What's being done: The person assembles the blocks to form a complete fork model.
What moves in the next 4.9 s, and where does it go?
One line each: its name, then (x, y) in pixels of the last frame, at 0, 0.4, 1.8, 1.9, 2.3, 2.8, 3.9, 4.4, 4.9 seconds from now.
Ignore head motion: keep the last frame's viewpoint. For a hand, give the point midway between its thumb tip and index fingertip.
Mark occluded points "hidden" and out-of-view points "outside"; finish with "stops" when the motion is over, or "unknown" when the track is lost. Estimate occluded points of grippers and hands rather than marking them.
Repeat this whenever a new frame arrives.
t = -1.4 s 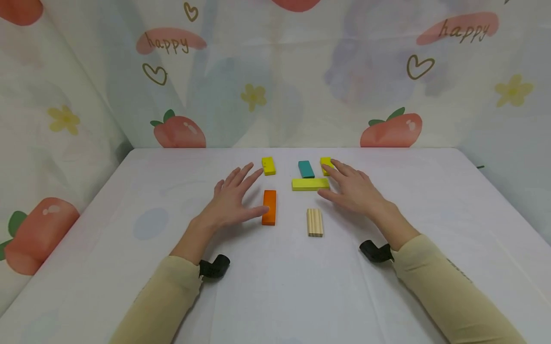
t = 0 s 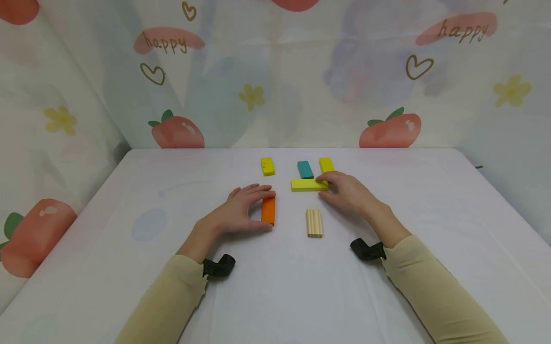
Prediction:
long orange block: (269, 208) (268, 208) (269, 208) (271, 208) (274, 210) (281, 210) (291, 211) stops
long yellow block: (309, 184) (309, 184) (309, 184) (308, 184) (304, 185) (300, 184) (292, 184) stops
left hand: (284, 209) (284, 210) (284, 209) (284, 209) (287, 210) (295, 211) (305, 211) stops
right hand: (329, 188) (330, 188) (331, 185) (330, 185) (325, 185) (321, 185) (314, 185) stops

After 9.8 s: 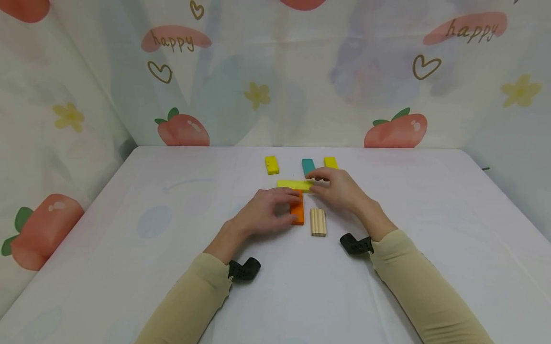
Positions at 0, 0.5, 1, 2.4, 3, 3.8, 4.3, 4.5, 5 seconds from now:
ridged natural wood block: (319, 223) (319, 223) (319, 223) (318, 222) (318, 222) (310, 225) (301, 235) (300, 238) (300, 242)
left hand: (308, 208) (303, 195) (308, 193) stops
right hand: (319, 183) (323, 186) (328, 207) (326, 223) (326, 221) (318, 227) (309, 237) (308, 239) (308, 243)

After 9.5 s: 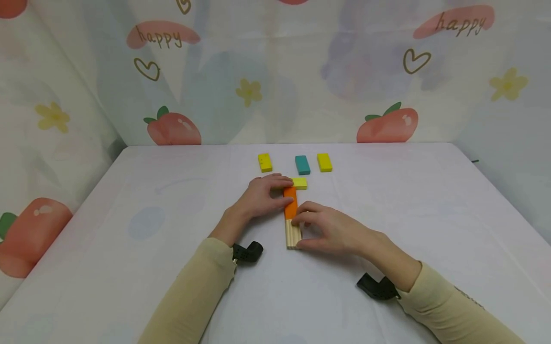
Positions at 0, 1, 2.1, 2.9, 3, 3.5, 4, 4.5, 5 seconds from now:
left hand: (302, 192) (304, 192) (306, 204) unknown
right hand: (305, 236) (307, 223) (321, 175) (332, 159) (332, 159) (331, 165) stops

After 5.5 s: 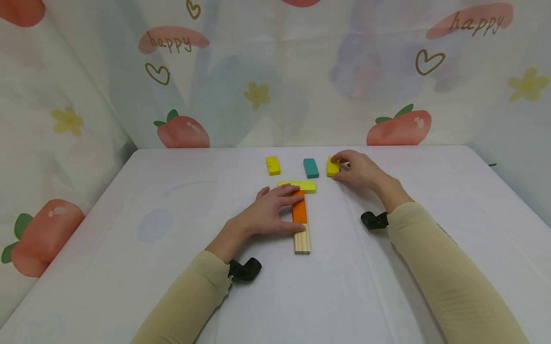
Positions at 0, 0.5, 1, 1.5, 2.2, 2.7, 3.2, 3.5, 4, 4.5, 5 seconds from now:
short yellow block: (333, 167) (328, 163) (322, 162) (323, 164) (326, 166) (322, 169) (319, 169) (316, 169) stops
right hand: (342, 169) (337, 164) (330, 165) unknown

